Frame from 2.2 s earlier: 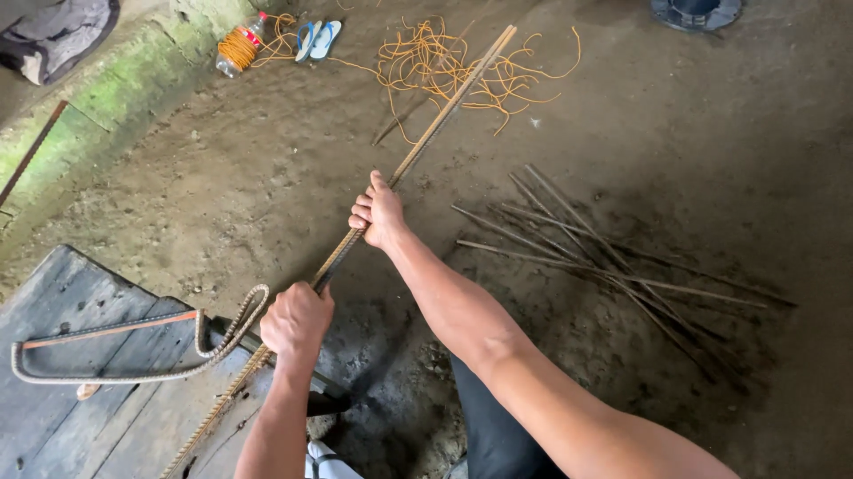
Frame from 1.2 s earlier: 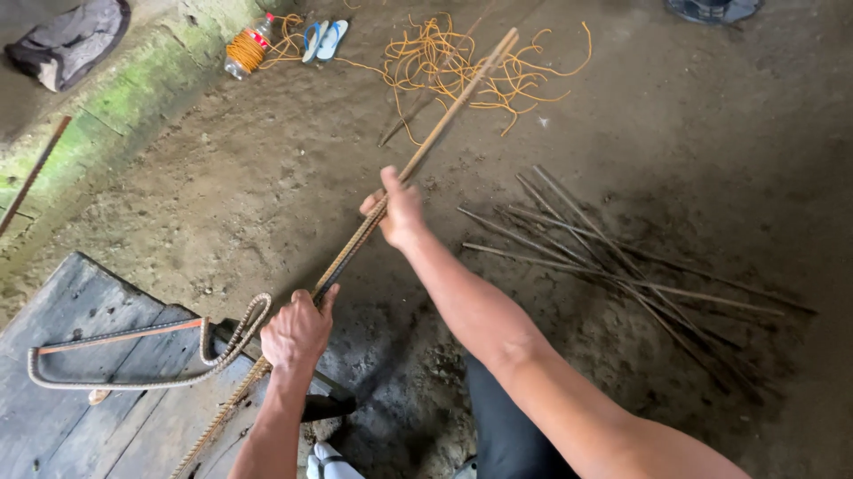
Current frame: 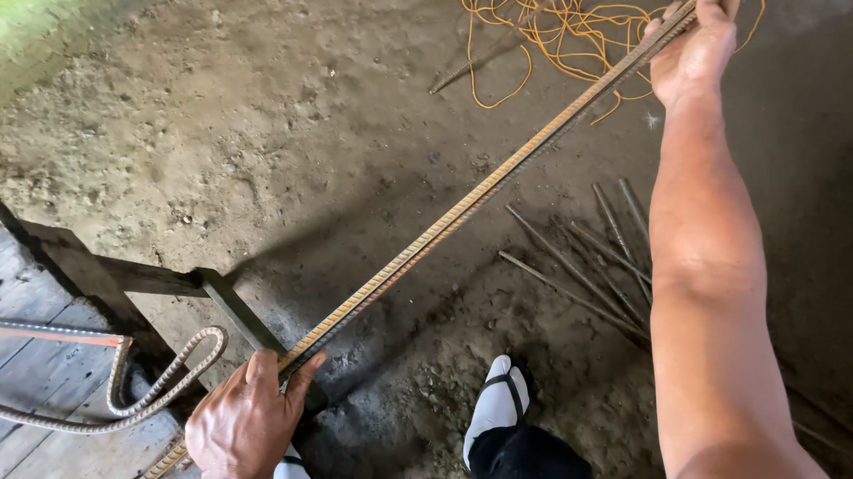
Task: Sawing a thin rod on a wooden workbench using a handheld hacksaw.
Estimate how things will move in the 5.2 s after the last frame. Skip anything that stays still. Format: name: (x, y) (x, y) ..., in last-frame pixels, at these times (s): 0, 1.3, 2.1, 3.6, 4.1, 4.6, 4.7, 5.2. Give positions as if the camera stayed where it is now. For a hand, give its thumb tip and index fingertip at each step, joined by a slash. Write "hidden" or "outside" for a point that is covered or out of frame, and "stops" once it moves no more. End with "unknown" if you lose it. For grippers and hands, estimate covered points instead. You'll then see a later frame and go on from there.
long ribbed steel rod: (200, 432) (212, 402) (249, 366) (239, 376) (243, 381) (264, 361) (270, 361) (255, 382)
short ribbed steel rod: (480, 202) (398, 251) (393, 267) (398, 265) (403, 265) (415, 254) (423, 255) (417, 271)
left hand: (321, 354)/(269, 384) (298, 356)/(260, 364) (316, 333)/(303, 335) (311, 343)/(299, 342) (318, 349)/(299, 347) (352, 324)/(328, 326) (358, 321)/(332, 327) (344, 343)/(315, 340)
right hand: outside (541, 141)/(508, 133) (401, 241)/(373, 279) (401, 237)/(378, 269) (404, 236)/(382, 269) (424, 216)/(412, 255) (435, 217)/(421, 255) (426, 243)/(408, 277)

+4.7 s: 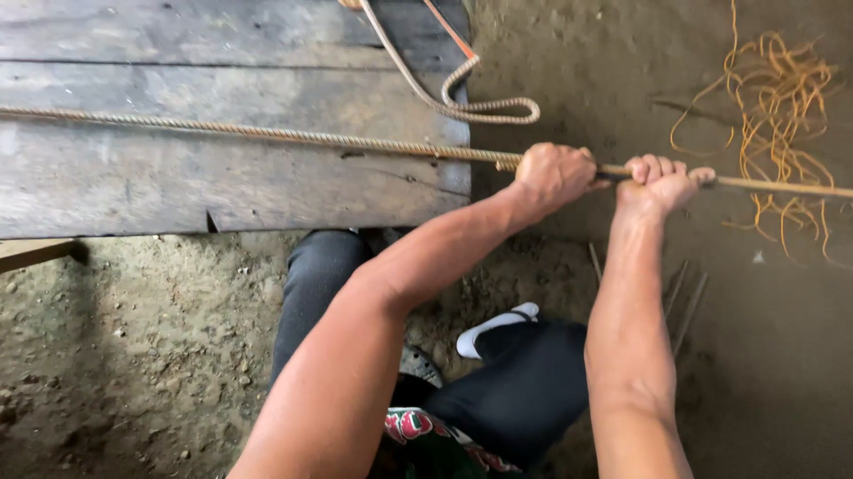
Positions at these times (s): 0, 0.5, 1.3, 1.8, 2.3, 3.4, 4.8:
long ribbed steel rod: (496, 157) (484, 160) (482, 160) (479, 160) (461, 155) (475, 157) (470, 158)
short ribbed steel rod: (698, 180) (687, 185) (687, 187) (689, 188) (681, 185) (703, 186) (676, 183)
left hand: (607, 182)/(577, 172) (588, 186)/(561, 169) (576, 184)/(557, 172) (552, 184)/(558, 167) (470, 172)/(470, 150) (483, 171)/(468, 158) (481, 172)/(465, 158)
right hand: (717, 167)/(676, 181) (695, 176)/(659, 185) (675, 177)/(631, 182) (677, 177)/(630, 178) stops

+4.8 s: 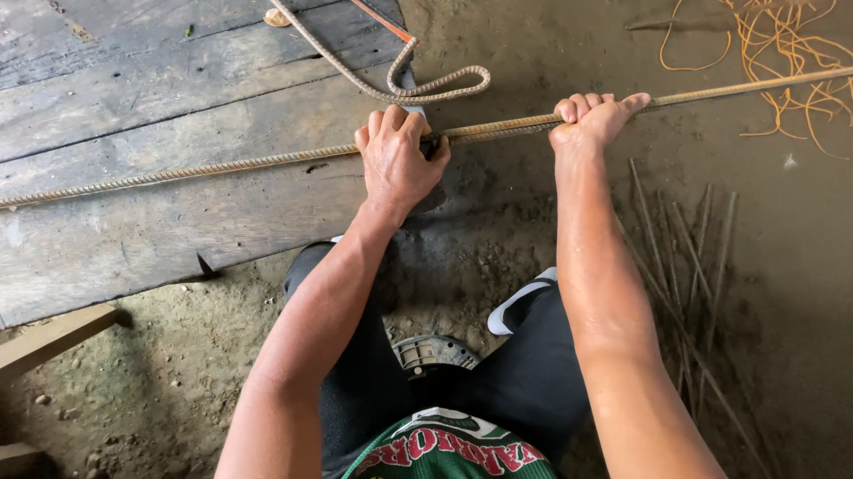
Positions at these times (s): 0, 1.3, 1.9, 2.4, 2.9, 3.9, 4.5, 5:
long ribbed steel rod: (433, 137) (425, 139) (416, 141) (420, 138) (423, 139) (422, 139) (426, 136) (431, 136)
short ribbed steel rod: (653, 104) (702, 217) (716, 274) (638, 289) (568, 236) (547, 223) stops
hacksaw with bent rebar frame: (371, 44) (371, 44) (371, 44) (371, 44) (371, 44) (371, 44) (343, 23) (512, 132)
right hand: (647, 94)/(602, 110) (720, 217)/(692, 197) (718, 265)/(704, 271) (619, 271)/(596, 280) (544, 240)/(534, 257) (499, 203)/(490, 214) (441, 101)/(442, 83) (529, 242)/(526, 261)

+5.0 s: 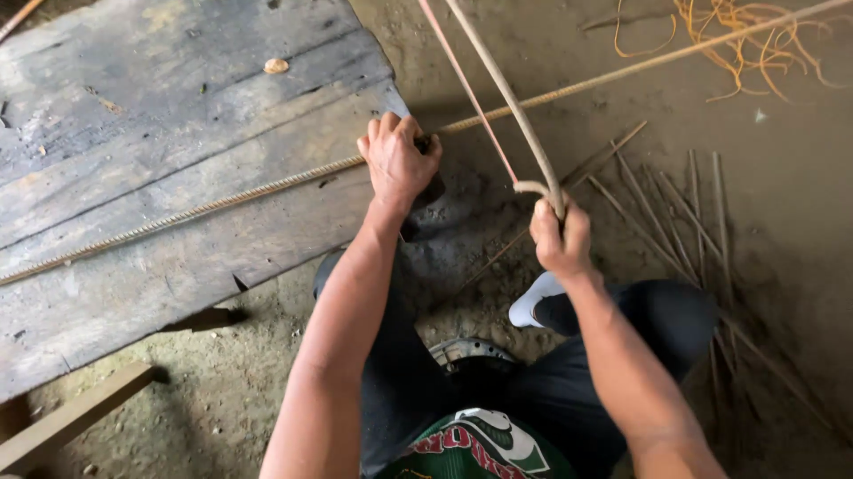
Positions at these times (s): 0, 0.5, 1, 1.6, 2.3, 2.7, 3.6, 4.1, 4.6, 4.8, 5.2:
long ribbed steel rod: (426, 136) (423, 141) (429, 139) (426, 140) (424, 141) (425, 138) (426, 140) (409, 147) (408, 143) (411, 139) (419, 138)
hacksaw with bent rebar frame: (496, 106) (476, 163) (467, 183) (457, 156) (445, 135) (472, 199) (443, 116) (438, 101) (464, 187) (438, 106) (439, 113)
left hand: (437, 146)/(418, 143) (433, 148)/(415, 146) (430, 146)/(416, 147) (429, 146)/(414, 144) (430, 148)/(414, 145) (427, 143)/(412, 147) (422, 145)/(415, 146) (340, 119)/(319, 114) (346, 113)/(317, 111) (349, 112)/(318, 107) (355, 116)/(330, 117)
right hand: (531, 201)/(532, 221) (515, 256)/(513, 275) (501, 277)/(511, 294) (486, 247)/(476, 247) (472, 221)/(464, 223) (503, 291)/(509, 319) (475, 208)/(464, 218) (470, 192)/(471, 218) (496, 281)/(481, 279) (473, 200)/(467, 217) (466, 203)/(460, 211)

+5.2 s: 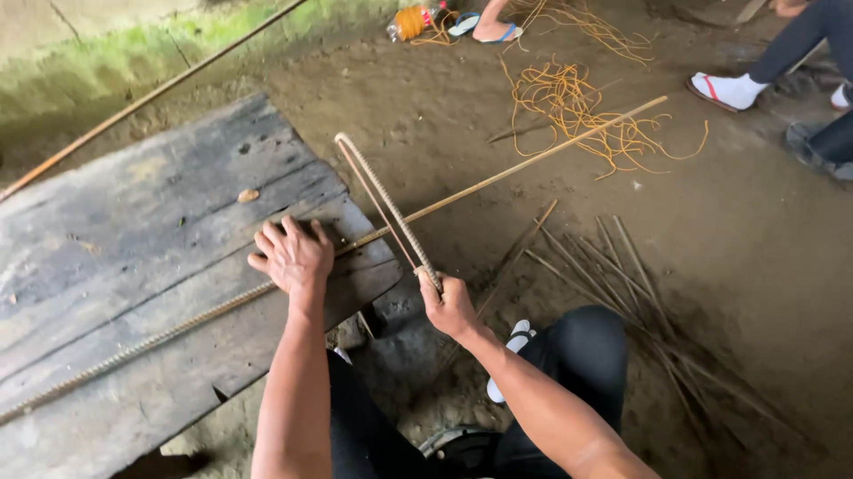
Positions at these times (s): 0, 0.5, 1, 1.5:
hacksaw with bent rebar frame: (386, 213) (390, 212) (385, 212) (429, 279)
right hand: (422, 281)/(418, 289) (421, 271)/(427, 272) (419, 272)/(427, 292) (471, 344)/(486, 379)

